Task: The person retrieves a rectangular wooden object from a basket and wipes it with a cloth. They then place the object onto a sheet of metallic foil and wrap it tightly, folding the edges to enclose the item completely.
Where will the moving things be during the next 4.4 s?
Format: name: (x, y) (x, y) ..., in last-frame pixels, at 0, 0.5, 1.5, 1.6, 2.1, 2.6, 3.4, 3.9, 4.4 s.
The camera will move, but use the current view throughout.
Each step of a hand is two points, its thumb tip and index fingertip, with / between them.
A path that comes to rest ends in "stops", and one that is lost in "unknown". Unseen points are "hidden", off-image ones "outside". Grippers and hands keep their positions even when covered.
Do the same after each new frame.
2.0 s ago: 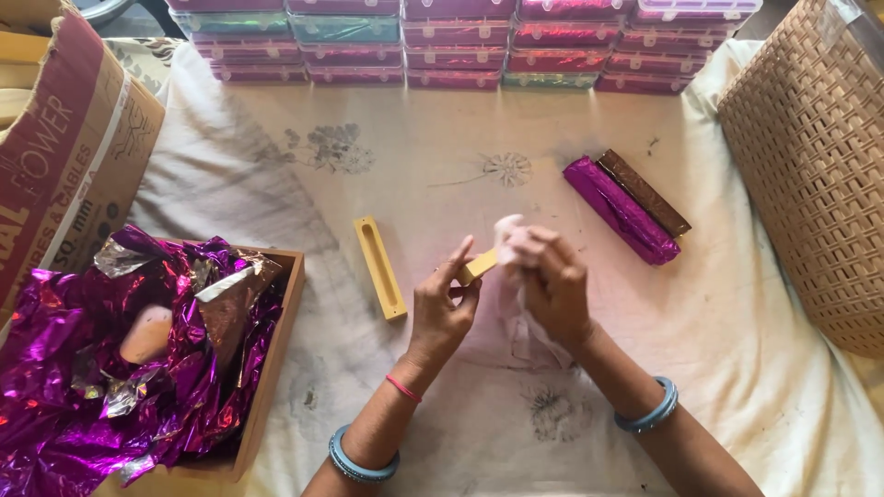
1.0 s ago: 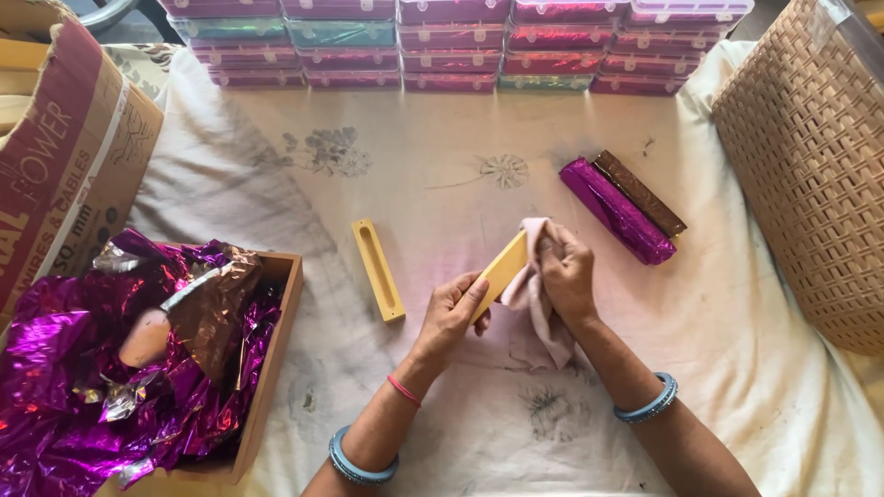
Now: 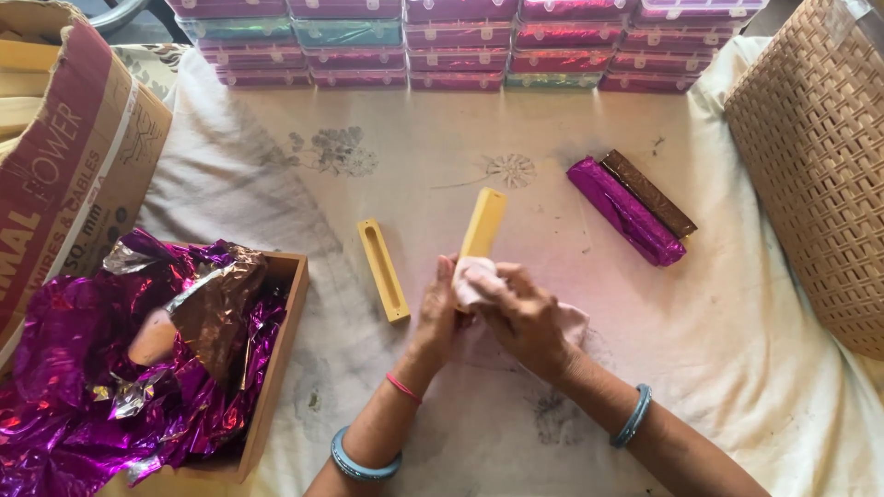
yellow wooden case half (lid): (479, 237) (499, 273) (485, 280) (485, 280) (481, 278) (459, 261) (399, 246) (532, 270) (503, 260)
yellow grooved wooden case half (base): (384, 271) (384, 271) (384, 271) (384, 271) (384, 271) (384, 271) (377, 255) (526, 282) (493, 278)
pale pink cloth: (518, 306) (536, 305) (525, 308) (522, 313) (521, 316) (519, 347) (704, 368) (732, 361) (732, 361)
left hand: (439, 258)/(472, 250) (475, 272)/(494, 299) (473, 270)/(496, 293) (475, 271)/(494, 298) (471, 268)/(487, 299) (440, 254)/(462, 276) (405, 269)/(360, 238) (489, 293)/(513, 249) (462, 295)/(454, 227)
right hand: (483, 297)/(479, 267) (536, 243)/(538, 212) (514, 259)/(515, 243) (515, 266)/(508, 252) (508, 266)/(496, 242) (485, 324)/(467, 309) (718, 333)/(727, 300) (572, 312)/(566, 272) (532, 284)/(522, 246)

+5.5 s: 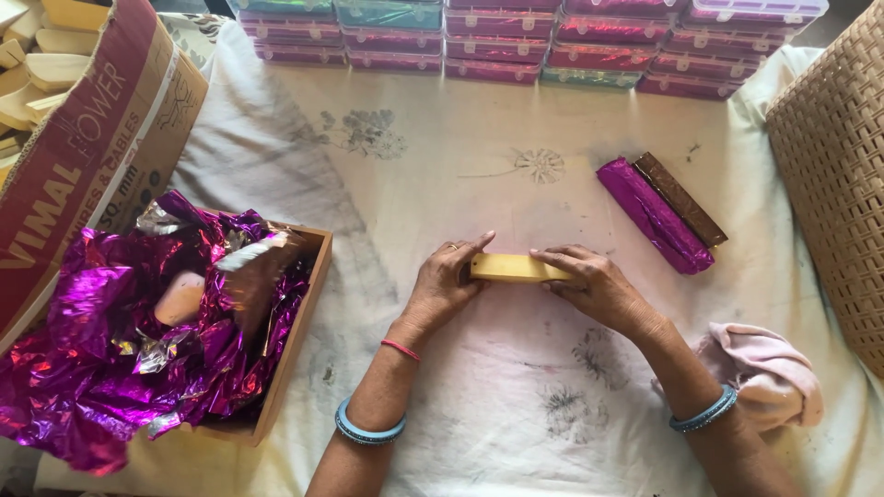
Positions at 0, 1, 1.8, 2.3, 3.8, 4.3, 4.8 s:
yellow wooden case half (lid): (521, 265) (530, 268) (558, 234) stops
yellow grooved wooden case half (base): (519, 277) (529, 280) (554, 245) stops
left hand: (484, 286)/(494, 229) (485, 285)/(493, 248) (485, 276)/(474, 225) (483, 277)/(477, 233) (463, 406)/(465, 362) (25, 405)/outside (45, 377)/outside
right hand: (549, 289)/(531, 250) (569, 290)/(560, 251) (587, 277)/(600, 231) (591, 282)/(613, 219) (547, 307)/(547, 269) (437, 323)/(421, 287) (439, 320)/(422, 287)

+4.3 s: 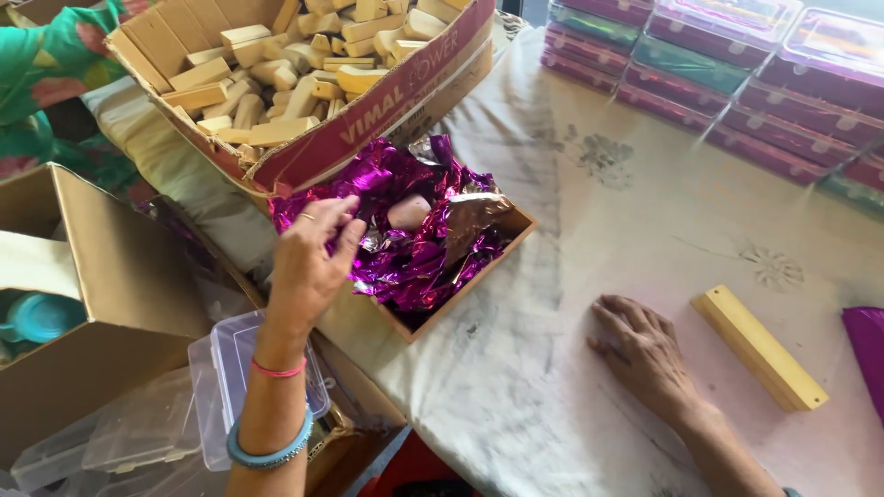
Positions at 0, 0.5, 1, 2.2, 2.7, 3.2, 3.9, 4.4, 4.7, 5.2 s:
yellow wooden case half (lid): (762, 345) (762, 345) (762, 345) (762, 345) (762, 345) (762, 345) (822, 400) (857, 440) stops
yellow grooved wooden case half (base): (751, 355) (751, 355) (751, 355) (751, 355) (751, 355) (751, 355) (807, 405) (839, 444) stops
magenta and silver foil sheet: (329, 214) (329, 214) (322, 232) (532, 232) (652, 313) (629, 304) (677, 343) stops
left hand: (359, 218)/(350, 193) (347, 213)/(328, 192) (296, 227)/(281, 236) (583, 324)/(618, 313) (627, 404)/(681, 404) (652, 333)/(652, 294) (659, 388)/(677, 332) (666, 417)/(702, 366) (674, 425)/(715, 362) (671, 433)/(707, 367)
right hand: (595, 344)/(597, 306) (598, 341)/(598, 307) (602, 339)/(599, 305) (652, 329)/(647, 306) (675, 361)/(715, 325) (672, 363)/(700, 331) (794, 424)/(840, 396) (870, 471)/outside outside outside

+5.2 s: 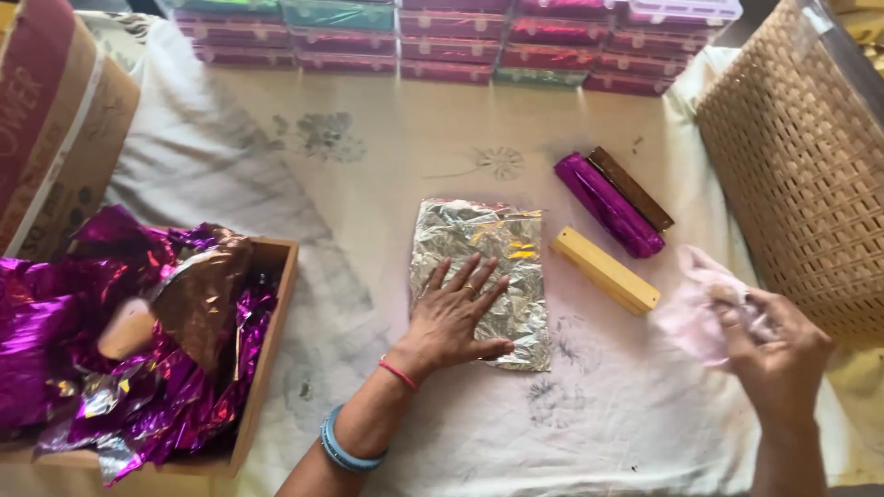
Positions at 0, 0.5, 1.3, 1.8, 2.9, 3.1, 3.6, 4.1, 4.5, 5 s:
pale pink cloth: (707, 311) (479, 233) (440, 204) (454, 255) (513, 311) (513, 273) (515, 273) (776, 296) (772, 333) (772, 333)
magenta and silver foil sheet: (479, 283) (479, 283) (479, 283) (479, 283) (479, 283) (470, 270) (471, 275) (463, 275) (476, 279) (477, 279)
left hand: (511, 348)/(504, 275) (506, 343)/(485, 263) (484, 337)/(459, 236) (457, 209)/(449, 178) (483, 283)/(467, 219) (481, 285)/(466, 221) (482, 288)/(464, 219) (480, 289)/(468, 248) (478, 328)/(473, 261) (482, 299)/(472, 251)
right hand: (729, 307)/(742, 289) (492, 229)/(488, 211) (446, 208)/(434, 181) (434, 268)/(424, 245) (509, 345)/(495, 325) (499, 288)/(493, 260) (495, 296)/(488, 256) (711, 329)/(706, 299) (490, 287)/(469, 252) (470, 318)/(468, 249)

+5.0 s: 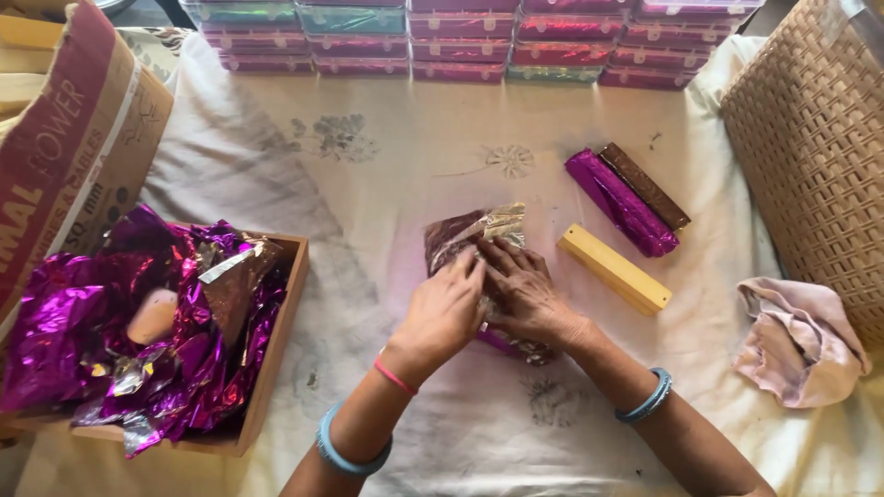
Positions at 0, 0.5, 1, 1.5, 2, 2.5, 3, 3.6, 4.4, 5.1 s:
yellow wooden case half (lid): (616, 266) (616, 266) (616, 266) (609, 257) (608, 259) (610, 264) (513, 224) (483, 218) (480, 221) (489, 226)
yellow grooved wooden case half (base): (609, 276) (609, 276) (609, 276) (602, 267) (600, 269) (602, 274) (508, 235) (476, 231) (474, 235) (485, 240)
left hand: (487, 299)/(478, 252) (458, 310)/(449, 244) (490, 264)/(495, 235) (504, 290)/(498, 241) (515, 325)/(497, 244) (525, 344)/(491, 257) (526, 342)/(501, 259) stops
right hand: (477, 318)/(476, 249) (454, 354)/(442, 293) (450, 356)/(445, 306) (600, 276)/(613, 234) (600, 281)/(613, 226) (603, 282)/(620, 224) (516, 250)/(515, 190) (481, 240)/(473, 188) (482, 242)/(472, 202) (555, 210)/(554, 198)

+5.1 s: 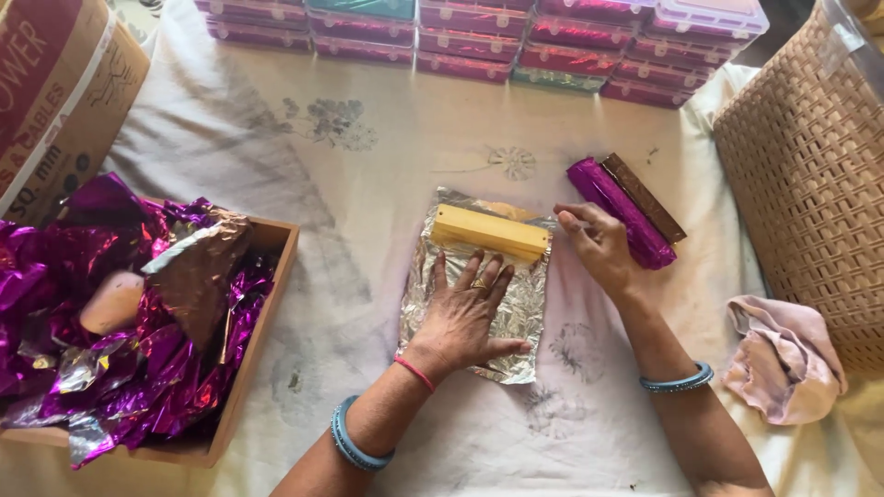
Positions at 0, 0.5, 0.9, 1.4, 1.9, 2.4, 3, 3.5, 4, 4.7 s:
magenta and silver foil sheet: (477, 287) (477, 286) (480, 283) (491, 229) (484, 221) (494, 267) (497, 249) (496, 258) (501, 241) (492, 256)
left hand: (531, 349)/(507, 264) (530, 352)/(508, 266) (528, 346)/(514, 260) (459, 213)/(453, 168) (464, 217)/(456, 203) (465, 228)/(463, 213) (464, 241)/(461, 226) (462, 239)/(461, 233) (465, 221)/(445, 225) (481, 278)/(464, 280)
right hand: (561, 217)/(559, 205) (550, 223)/(545, 209) (540, 237)/(540, 225) (543, 237)/(543, 228) (553, 233)/(545, 205) (557, 268)/(553, 267) (539, 241)/(538, 222) (531, 244)/(536, 239) (543, 242)/(541, 212) (533, 255)/(538, 216)

